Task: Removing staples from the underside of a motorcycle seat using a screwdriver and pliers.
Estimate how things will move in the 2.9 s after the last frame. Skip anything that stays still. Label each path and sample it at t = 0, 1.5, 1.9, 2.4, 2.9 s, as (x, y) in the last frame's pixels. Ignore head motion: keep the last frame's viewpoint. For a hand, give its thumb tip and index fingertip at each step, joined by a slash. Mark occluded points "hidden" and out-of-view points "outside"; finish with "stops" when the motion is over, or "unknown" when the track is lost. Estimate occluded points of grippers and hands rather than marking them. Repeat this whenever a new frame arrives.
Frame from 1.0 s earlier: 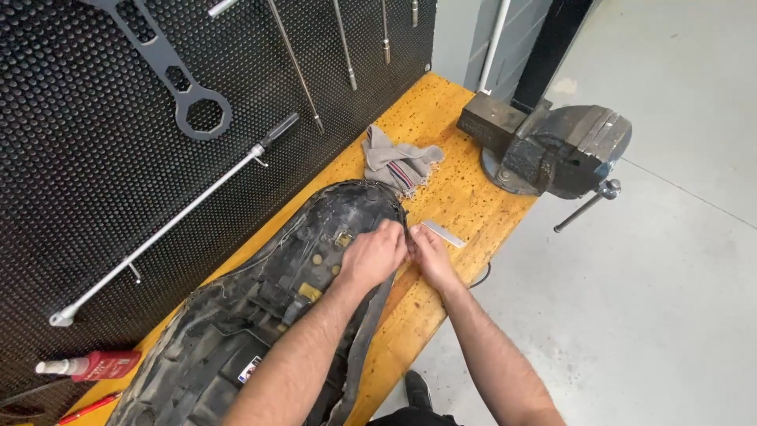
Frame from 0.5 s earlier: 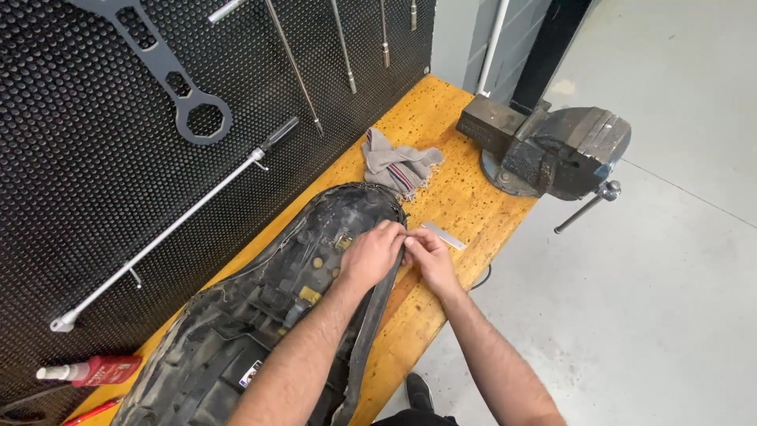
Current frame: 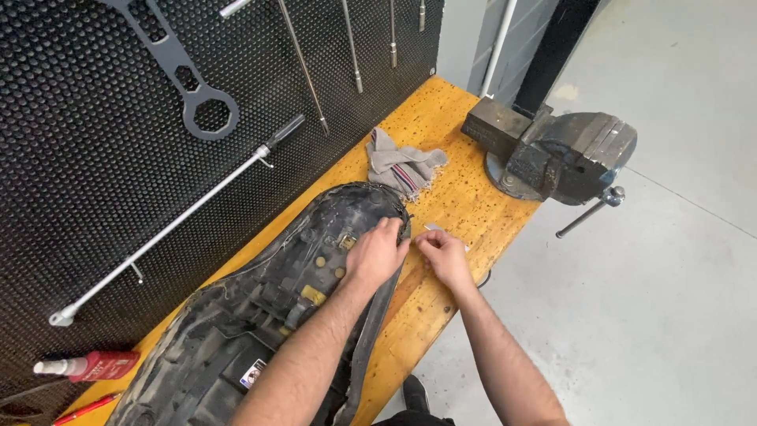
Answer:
black motorcycle seat: (272, 322) (271, 325) (271, 326) (266, 356) (269, 371)
left hand: (408, 247)/(402, 230) (400, 238)/(395, 242) (399, 239)/(394, 239) (404, 273)/(402, 275) (342, 272)/(343, 263)
right hand: (418, 241)/(418, 240) (416, 229)/(420, 228) (414, 234)/(409, 230) (411, 240)/(407, 231) (411, 264)/(410, 257)

